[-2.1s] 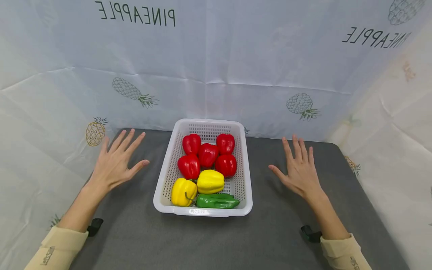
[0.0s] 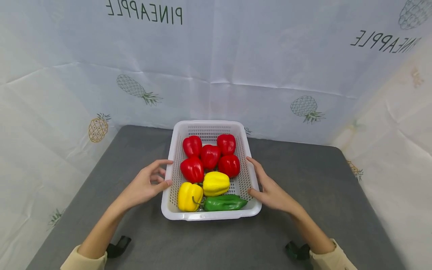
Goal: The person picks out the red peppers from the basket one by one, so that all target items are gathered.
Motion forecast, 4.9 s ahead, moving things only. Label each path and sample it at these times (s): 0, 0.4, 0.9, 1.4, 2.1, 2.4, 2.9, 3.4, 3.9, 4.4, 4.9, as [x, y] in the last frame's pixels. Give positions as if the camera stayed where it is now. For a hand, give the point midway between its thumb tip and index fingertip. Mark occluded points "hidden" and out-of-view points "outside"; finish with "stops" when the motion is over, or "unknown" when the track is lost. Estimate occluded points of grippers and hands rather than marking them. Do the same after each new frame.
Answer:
white plastic basket: [211, 170] [215, 174] [218, 177] stops
left hand: [171, 174] [171, 176] [171, 178] [175, 180] [178, 179] stops
right hand: [247, 176] [252, 173] [256, 168] [257, 165] [256, 160] [250, 154] [228, 147] [204, 145] [192, 148] [190, 151] [189, 155]

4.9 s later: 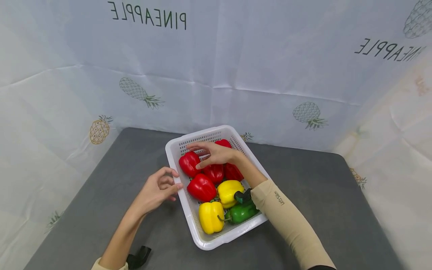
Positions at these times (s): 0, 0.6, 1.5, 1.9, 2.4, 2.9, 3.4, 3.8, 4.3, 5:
red bell pepper: [190, 164] [190, 164] [190, 164] [190, 164] [190, 164] [190, 164] [190, 166] [191, 167] [191, 160] [197, 152]
right hand: [190, 159] [190, 160] [190, 162] [191, 163] [191, 163] [191, 165] [190, 164] [190, 165] [190, 157] [197, 148]

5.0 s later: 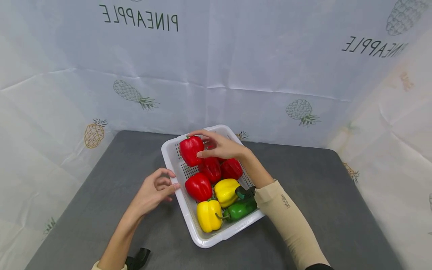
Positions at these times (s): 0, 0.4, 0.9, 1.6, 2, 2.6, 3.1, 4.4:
red bell pepper: [192, 151] [204, 144] [226, 137] [250, 132] [262, 135] [270, 144] [272, 150] [272, 151]
right hand: [193, 148] [206, 140] [229, 134] [255, 128] [267, 131] [274, 140] [274, 145] [276, 143]

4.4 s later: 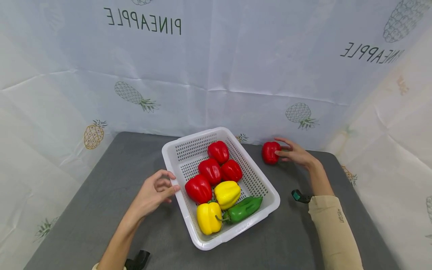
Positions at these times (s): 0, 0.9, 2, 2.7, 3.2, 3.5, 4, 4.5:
right hand: [276, 146] [270, 130] [219, 131] [210, 142] [209, 148] [209, 151] [210, 152] [211, 154]

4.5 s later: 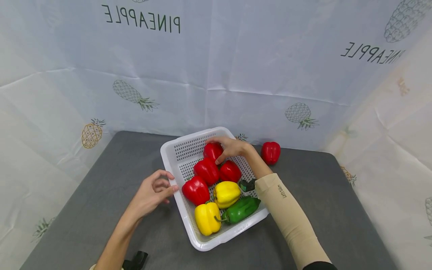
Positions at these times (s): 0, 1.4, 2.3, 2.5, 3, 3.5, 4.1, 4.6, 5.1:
red bell pepper: [213, 153] [213, 148] [213, 142] [213, 143] [213, 141] [214, 138] [229, 131] [250, 130] [270, 134]
right hand: [210, 154] [209, 150] [210, 141] [210, 141] [211, 139] [213, 136] [229, 130] [251, 128] [272, 131]

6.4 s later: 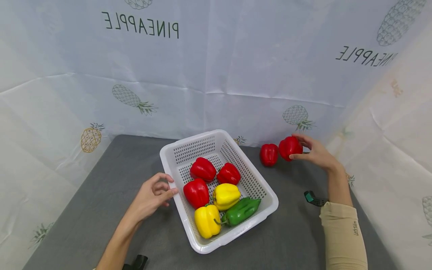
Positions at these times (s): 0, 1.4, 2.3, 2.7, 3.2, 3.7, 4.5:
red bell pepper: [291, 149] [287, 156] stops
right hand: [293, 146] [286, 154] [286, 153] [287, 149] [282, 143] [267, 134] [239, 133]

